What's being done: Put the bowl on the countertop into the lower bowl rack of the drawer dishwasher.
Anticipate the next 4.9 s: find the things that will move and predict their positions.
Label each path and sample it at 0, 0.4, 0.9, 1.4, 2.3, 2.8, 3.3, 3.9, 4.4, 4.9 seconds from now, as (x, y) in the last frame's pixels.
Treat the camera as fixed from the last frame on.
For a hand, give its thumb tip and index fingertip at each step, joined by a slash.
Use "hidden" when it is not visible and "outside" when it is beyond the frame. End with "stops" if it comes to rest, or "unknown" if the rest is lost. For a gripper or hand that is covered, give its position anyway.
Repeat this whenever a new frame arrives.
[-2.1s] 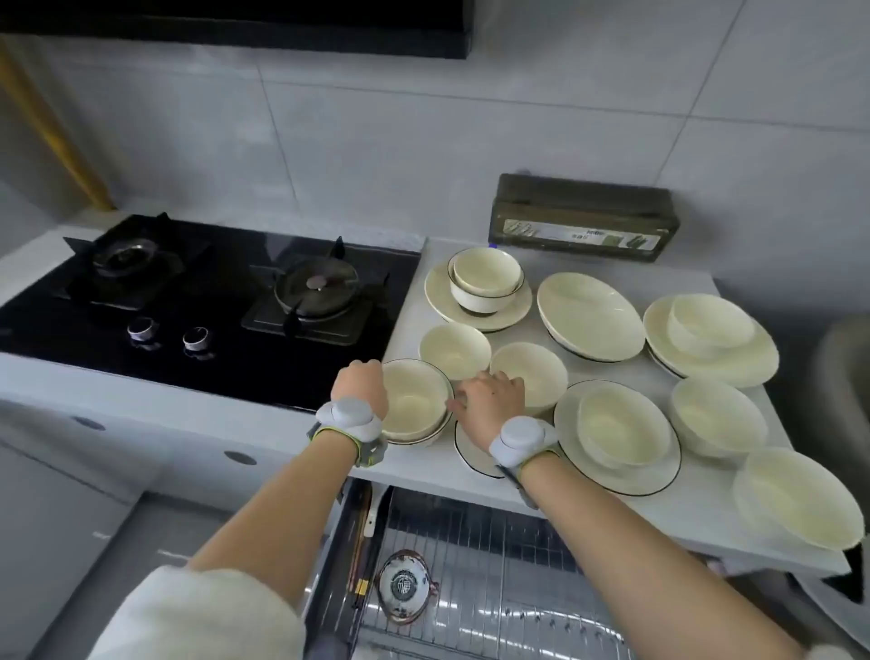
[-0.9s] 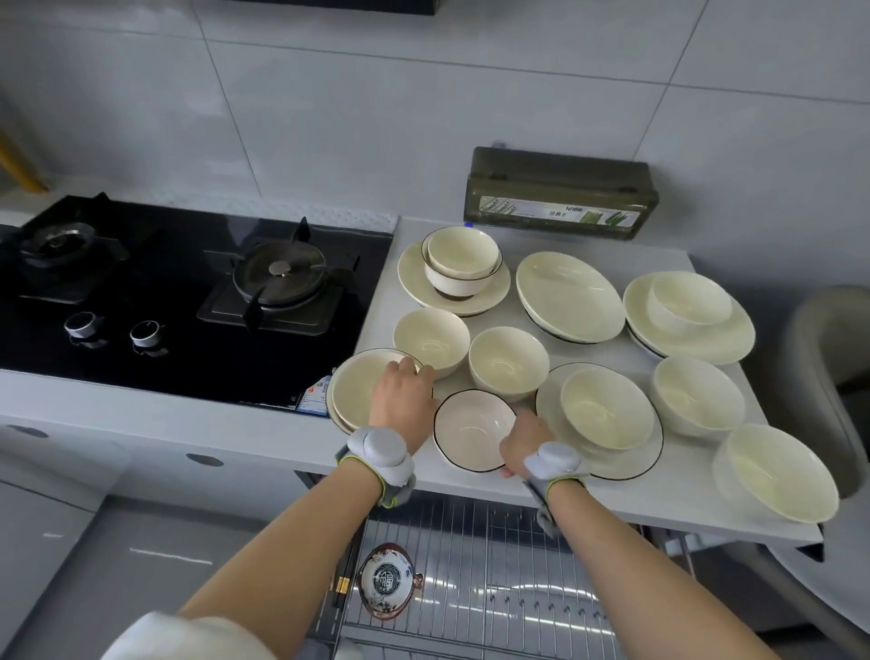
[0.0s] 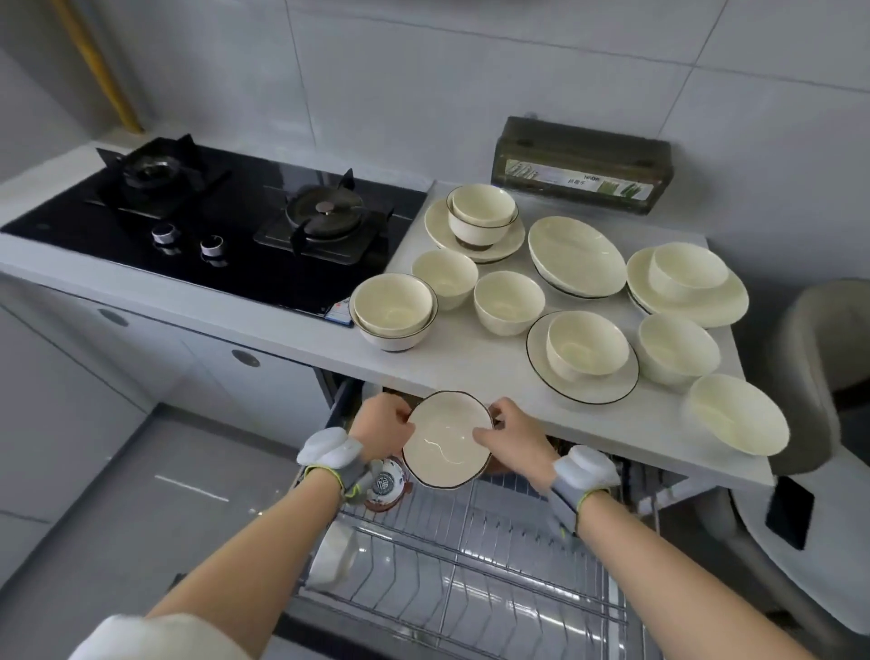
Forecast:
white bowl with dark rim: (447, 440) (404, 521) (366, 559) (352, 565) stops
left hand: (404, 426)/(407, 432) (360, 490)/(369, 481) (314, 504)/(332, 491) (320, 502)/(334, 493) (343, 483)/(354, 477) (393, 432)/(400, 425) (417, 312)/(425, 308) (465, 287)/(469, 295) (482, 326)/(488, 334) (490, 325)/(497, 312)
right hand: (473, 435)/(477, 422) (404, 514)/(421, 488) (345, 550)/(380, 529) (321, 554)/(373, 541) (365, 523)/(386, 538) (436, 451)/(445, 462) (481, 312)/(482, 325) (529, 295)/(535, 297) (543, 309)/(545, 312) (544, 310)/(540, 302)

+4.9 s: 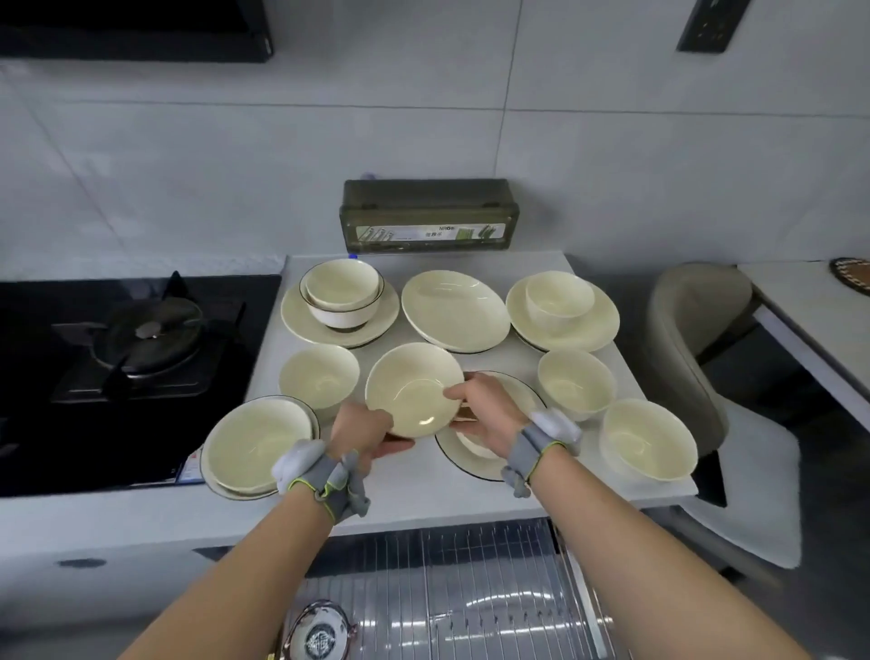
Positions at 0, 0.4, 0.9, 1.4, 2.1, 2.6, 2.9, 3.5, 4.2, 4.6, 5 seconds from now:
cream textured bowl: (415, 389) (420, 503) outside outside outside outside outside stops
cream textured bowl: (260, 444) (260, 444) (260, 444) (260, 444) (260, 444) (260, 444) (260, 444) (260, 444) (262, 442) (258, 437) (285, 513)
left hand: (388, 428)/(393, 409) (390, 538)/(392, 519) outside outside outside outside outside (209, 484)/(207, 477) (211, 455)/(203, 467) (204, 457)/(182, 467) (221, 519)/(191, 545)
right hand: (443, 396)/(436, 386) (454, 521)/(440, 466) outside/(420, 657) outside outside outside outside (301, 446)/(310, 452) (319, 433)/(312, 438) (321, 418)/(324, 426) (307, 505)/(309, 509)

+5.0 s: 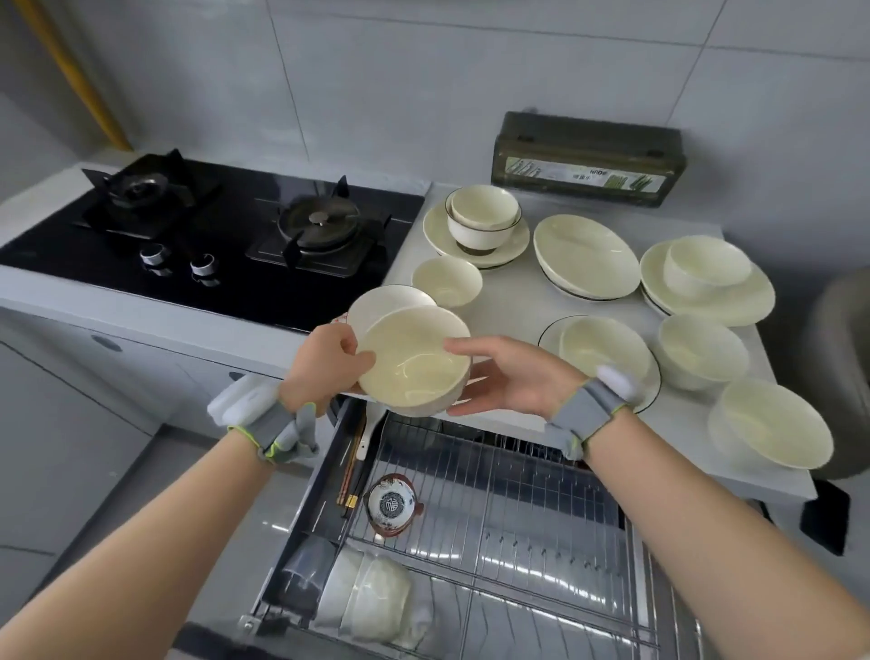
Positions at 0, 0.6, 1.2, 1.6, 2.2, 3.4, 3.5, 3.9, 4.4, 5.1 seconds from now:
cream textured bowl: (415, 359) (470, 561) (431, 616) (411, 609) (407, 609) hidden hidden hidden hidden hidden
white bowl with dark rim: (387, 308) (387, 308) (387, 308) (387, 308) (387, 308) (394, 328) stops
left hand: (366, 352)/(348, 356) (390, 496)/(384, 497) (377, 533)/(376, 543) (362, 534)/(365, 542) (356, 530)/(359, 538) (369, 355)/(367, 337) (367, 355)/(365, 341) (371, 269)/(355, 254) (447, 213)/(445, 212) (455, 203)/(459, 200)
right hand: (436, 353)/(434, 362) (463, 562)/(475, 525) (401, 606)/(448, 575) (385, 595)/(433, 576) (380, 588)/(435, 567) (428, 338)/(425, 331) (430, 339)/(425, 335) (471, 252)/(474, 267) (507, 214)/(515, 232) (520, 208)/(522, 208)

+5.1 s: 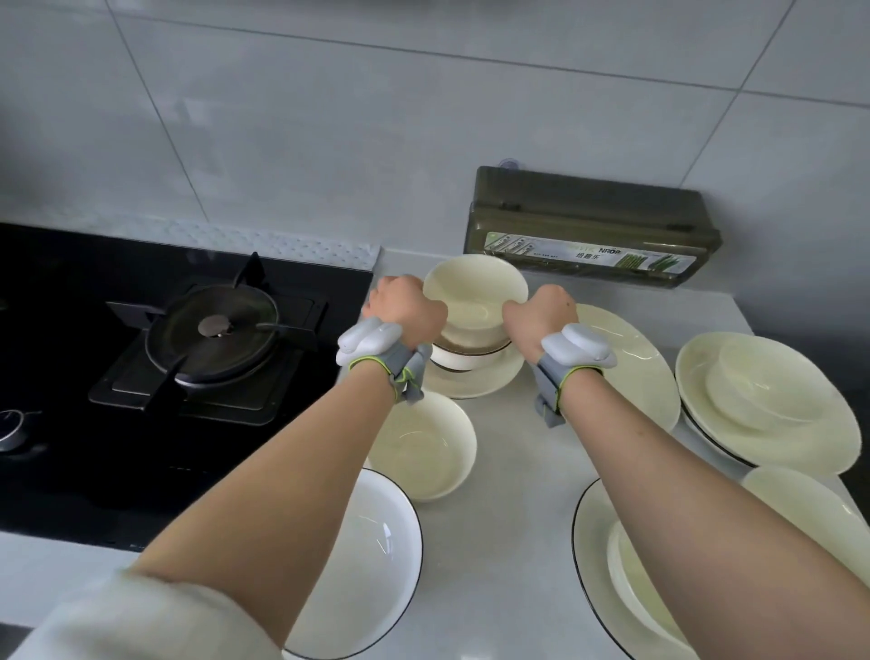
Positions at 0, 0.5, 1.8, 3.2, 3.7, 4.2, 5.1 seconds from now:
cream textured bowl: (476, 298) (496, 326) outside outside outside outside outside
white bowl with dark rim: (470, 352) (470, 352) (470, 352) (470, 352) (470, 352) (470, 352) (462, 322)
left hand: (424, 308)/(428, 299) (430, 361)/(419, 315) outside outside outside outside (377, 332)/(365, 325)
right hand: (518, 310)/(527, 319) (554, 340)/(568, 361) outside outside outside outside (481, 342)/(490, 358)

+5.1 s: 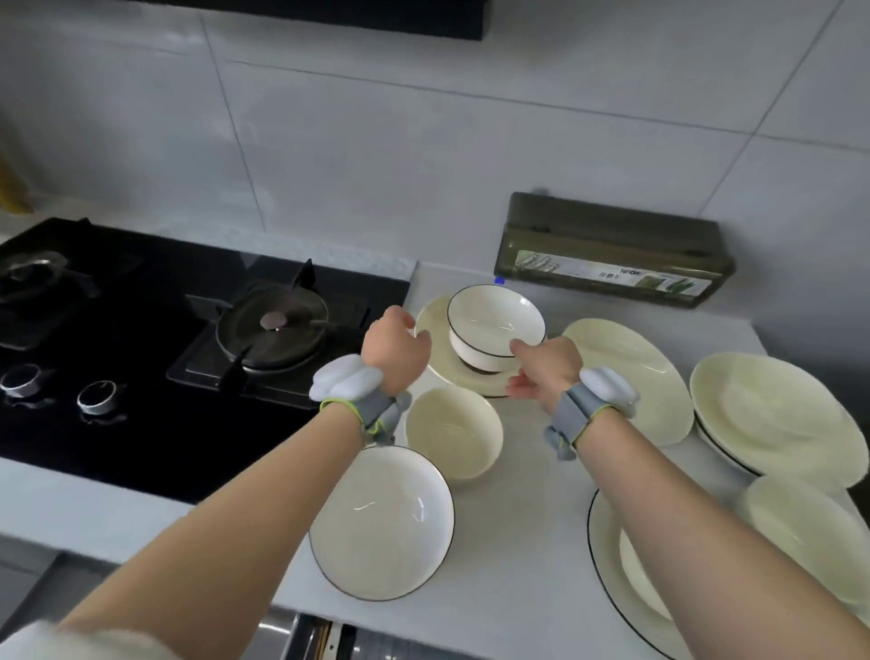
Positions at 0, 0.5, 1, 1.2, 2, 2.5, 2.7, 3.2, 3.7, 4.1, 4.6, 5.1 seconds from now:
white bowl with dark rim: (382, 523) (382, 523) (382, 523) (382, 523) (382, 523) (382, 523) (382, 523) (389, 589) outside outside outside (448, 659)
white bowl with dark rim: (495, 327) (494, 326) (494, 302) (486, 328) (384, 494) (383, 505) (387, 500) (385, 539) outside outside outside (444, 647)
left hand: (422, 330)/(410, 324) (458, 336)/(462, 334) (453, 324)/(452, 299) (429, 340)/(429, 339) (305, 495)/(299, 513) (313, 513)/(300, 523) (336, 530)/(327, 512) (331, 597)/(337, 565) outside outside outside outside/(399, 647)
right hand: (510, 346)/(518, 360) (514, 358)/(512, 354) (535, 343)/(519, 334) (535, 363)/(515, 354) (443, 492)/(437, 491) (446, 506)/(443, 514) (434, 514)/(445, 513) (438, 576)/(418, 564) outside outside outside outside/(471, 646)

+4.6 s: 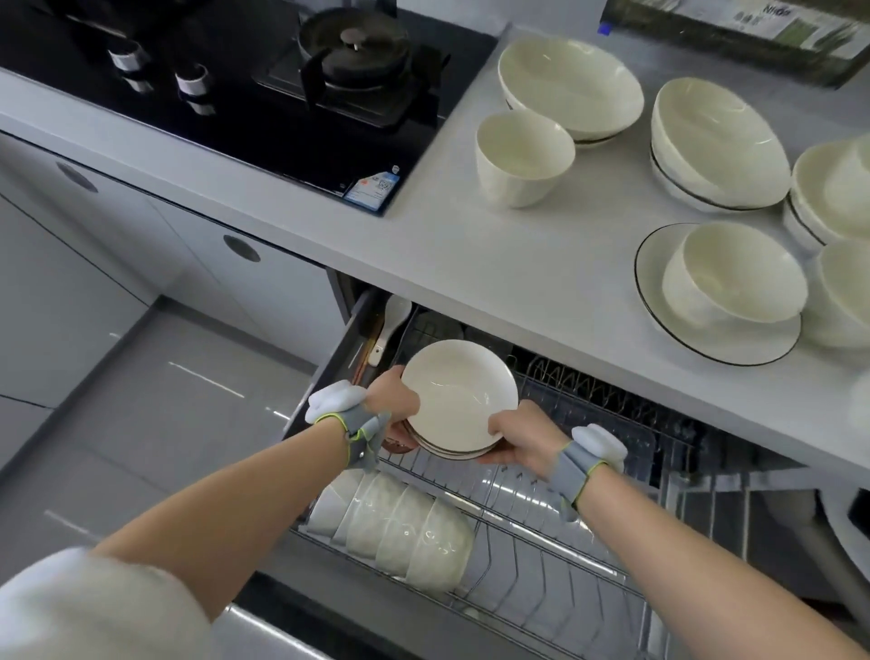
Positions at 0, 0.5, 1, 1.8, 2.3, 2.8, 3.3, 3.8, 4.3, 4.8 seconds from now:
white bowl with dark rim: (457, 425) (469, 382) (451, 374) (443, 377) stops
white bowl with dark rim: (459, 396) (469, 367) (452, 361) (443, 356) (456, 356) stops
cream textured bowl: (733, 278) (733, 278) (733, 278) (733, 278) (733, 278) (733, 278) (742, 274) (734, 278) (669, 361) (563, 539)
left hand: (416, 408)/(419, 383) (434, 370)/(433, 359) (417, 368)/(426, 358) (409, 365)/(406, 359) (402, 366)/(405, 357) (504, 327)/(526, 316) (696, 261)/(667, 252) (671, 296)/(671, 262) (595, 381)/(623, 345) (499, 459)/(501, 450)
right hand: (490, 432)/(483, 416) (494, 387)/(493, 374) (474, 375)/(471, 362) (452, 378)/(463, 377) (478, 392)/(479, 388) (623, 359)/(619, 369) (751, 319)/(734, 318) (750, 331)/(764, 318) (718, 393)/(697, 343) (572, 544)/(575, 485)

